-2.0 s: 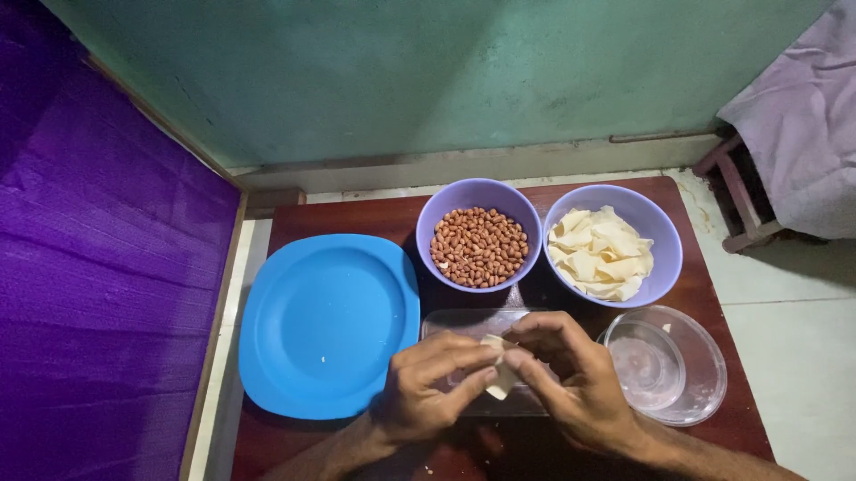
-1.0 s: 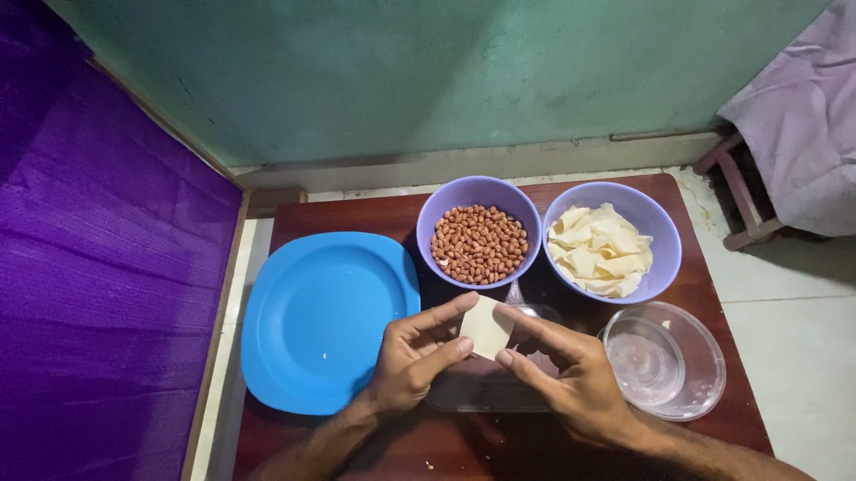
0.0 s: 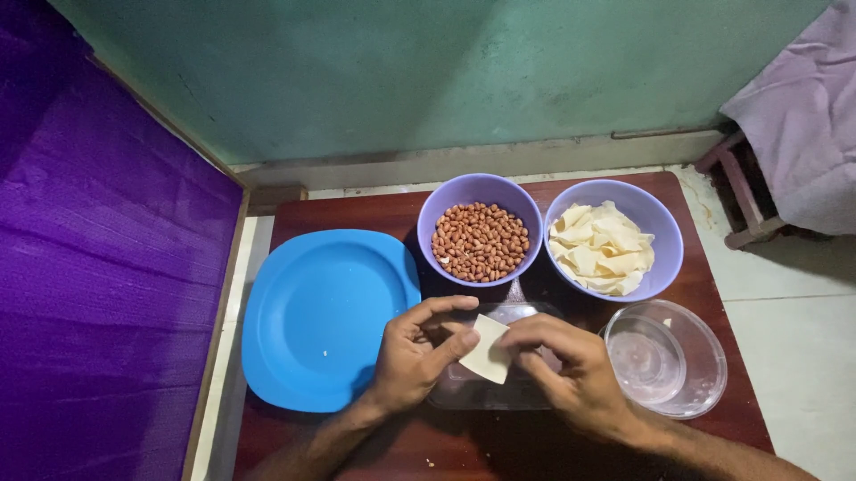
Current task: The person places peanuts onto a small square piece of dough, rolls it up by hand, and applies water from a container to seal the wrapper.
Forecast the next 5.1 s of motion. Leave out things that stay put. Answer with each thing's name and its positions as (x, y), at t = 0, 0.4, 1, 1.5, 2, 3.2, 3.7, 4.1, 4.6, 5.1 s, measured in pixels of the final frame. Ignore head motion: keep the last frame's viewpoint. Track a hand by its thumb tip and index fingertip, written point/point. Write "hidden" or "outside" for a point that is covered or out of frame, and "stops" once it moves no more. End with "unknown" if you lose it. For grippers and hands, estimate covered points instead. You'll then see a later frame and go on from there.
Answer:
left hand: (477, 335)/(476, 303) (478, 345)/(486, 303) (479, 357)/(474, 355) (485, 368)/(475, 358) (476, 366)/(482, 357) (482, 372)/(482, 359) (482, 385)/(486, 362) (479, 394)/(471, 395) (488, 406)/(494, 368) (490, 414)/(488, 387)
right hand: (522, 351)/(502, 346) (510, 367)/(487, 340) (521, 365)/(490, 340) (514, 373)/(492, 349) (511, 377)/(497, 360) (510, 385)/(497, 368) (514, 389)/(497, 368) (529, 273)/(489, 242) (467, 216)/(484, 222) (467, 208)/(495, 222)

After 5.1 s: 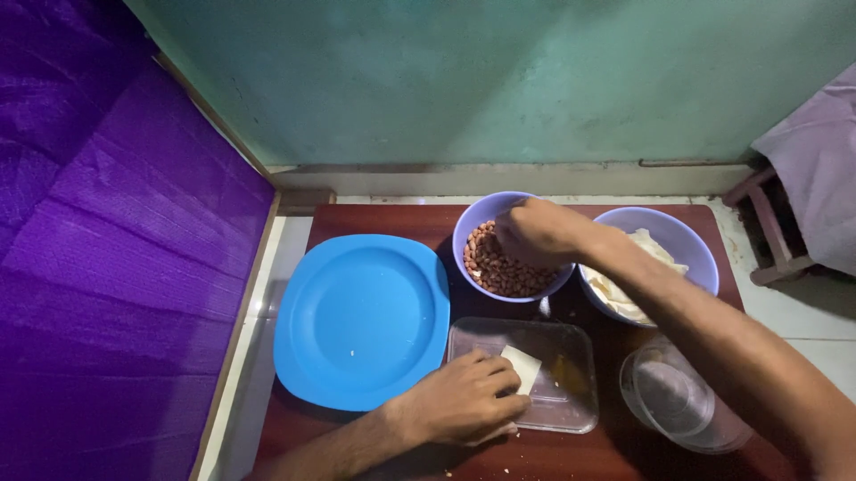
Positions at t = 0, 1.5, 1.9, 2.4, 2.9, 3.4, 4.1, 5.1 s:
pinch of peanuts: hidden hidden (518, 222) (519, 209) (552, 237) hidden hidden hidden
left hand: (514, 433)/(514, 405) (497, 290)/(501, 220) (498, 261)/(500, 216) (501, 243)/(506, 217) (504, 257)/(503, 251) (513, 412)/(499, 412) (513, 390)/(507, 386) (512, 387)/(509, 383)
right hand: (503, 227)/(530, 243) (517, 242)/(516, 224) (506, 219)/(503, 217) (528, 225)/(531, 208) (536, 248)/(528, 238) (560, 289)/(552, 279) (531, 385)/(530, 385) (524, 393)/(524, 391)

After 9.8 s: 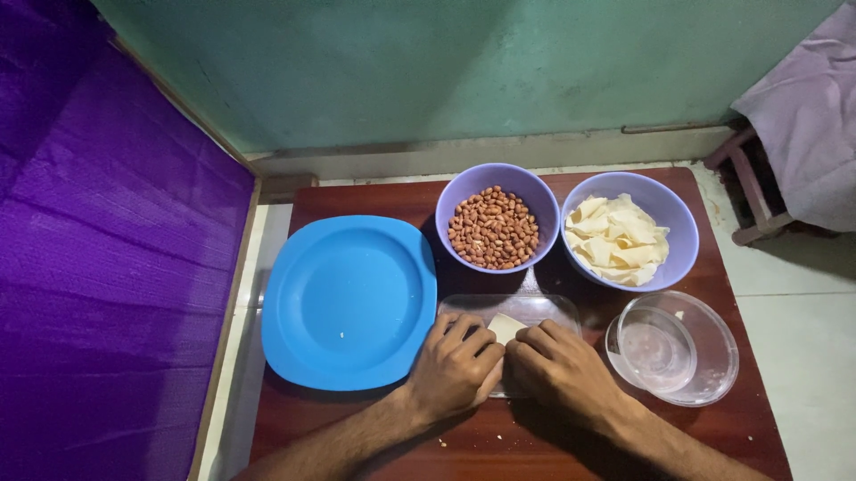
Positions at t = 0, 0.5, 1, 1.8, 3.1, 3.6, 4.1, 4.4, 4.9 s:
left hand: (499, 356)/(495, 352) (502, 350)/(495, 349) (501, 346)/(495, 349) (501, 340)/(494, 341) (498, 336)/(495, 328) (497, 328)/(496, 326) (500, 334)/(496, 330) stops
right hand: (514, 352)/(520, 358) (517, 357)/(511, 346) (517, 353)/(511, 344) (523, 366)/(510, 340) stops

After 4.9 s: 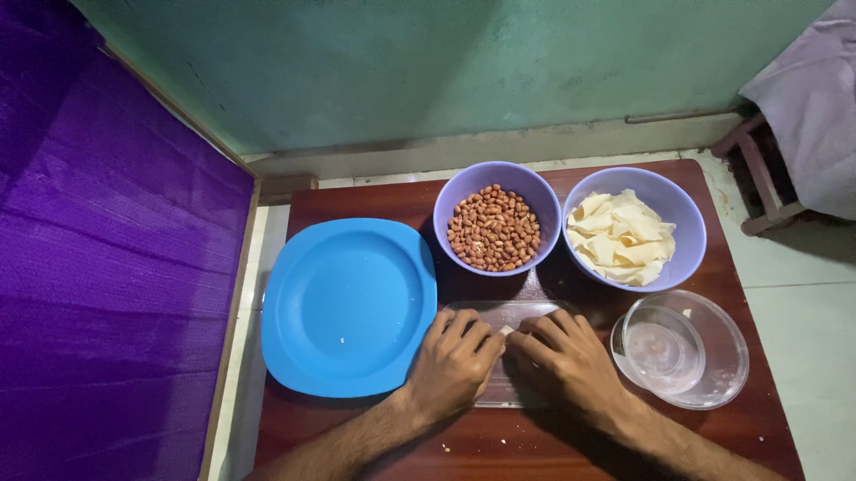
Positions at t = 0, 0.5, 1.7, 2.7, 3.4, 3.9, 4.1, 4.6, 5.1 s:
small square dough wrapper: (507, 331) (507, 332) (524, 324) (521, 294) (518, 302) (524, 300) (530, 302) (533, 309) (510, 287)
left hand: (500, 342)/(498, 338) (498, 338)/(501, 331) (532, 348)/(544, 321) (541, 314)/(547, 297) (542, 328)/(537, 299) (531, 318)/(533, 305) (535, 317)/(540, 308) (543, 333)/(538, 311) (515, 297)/(520, 293)
right hand: (515, 351)/(512, 337) (517, 351)/(512, 333) (543, 337)/(547, 323) (545, 309)/(552, 299) (551, 317)/(550, 301) (533, 307)/(562, 296) (530, 336)/(571, 300) (547, 365)/(588, 341) (544, 333)/(560, 313)

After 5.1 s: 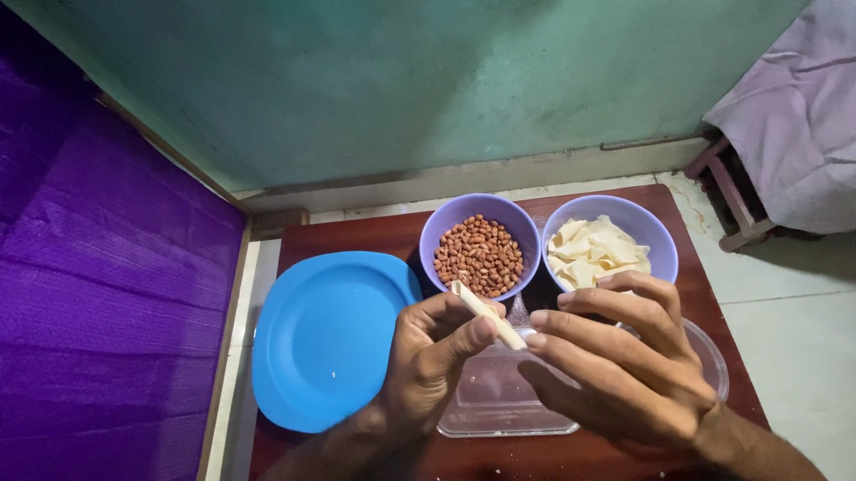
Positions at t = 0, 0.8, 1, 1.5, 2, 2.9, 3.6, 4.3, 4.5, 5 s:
small square dough wrapper: (488, 315) (484, 313) (496, 319) (518, 345) (525, 347) (521, 337) (522, 338) (485, 293) stops
left hand: (493, 325)/(499, 321) (496, 324)/(492, 320) (515, 336)/(506, 318) (529, 359)/(516, 336) (528, 363)/(520, 346) (528, 357)/(516, 334) (528, 357)/(517, 338) (490, 302)/(497, 289) (489, 304)/(496, 293) (489, 307)/(500, 298)
right hand: (520, 359)/(532, 339) (532, 340)/(524, 335) (537, 341)/(539, 335) (543, 352)/(524, 327) (562, 330)/(549, 330) (551, 329)/(537, 307) (547, 332)/(538, 325) (517, 330)/(532, 310) (516, 328)/(530, 320) (530, 326)/(529, 327)

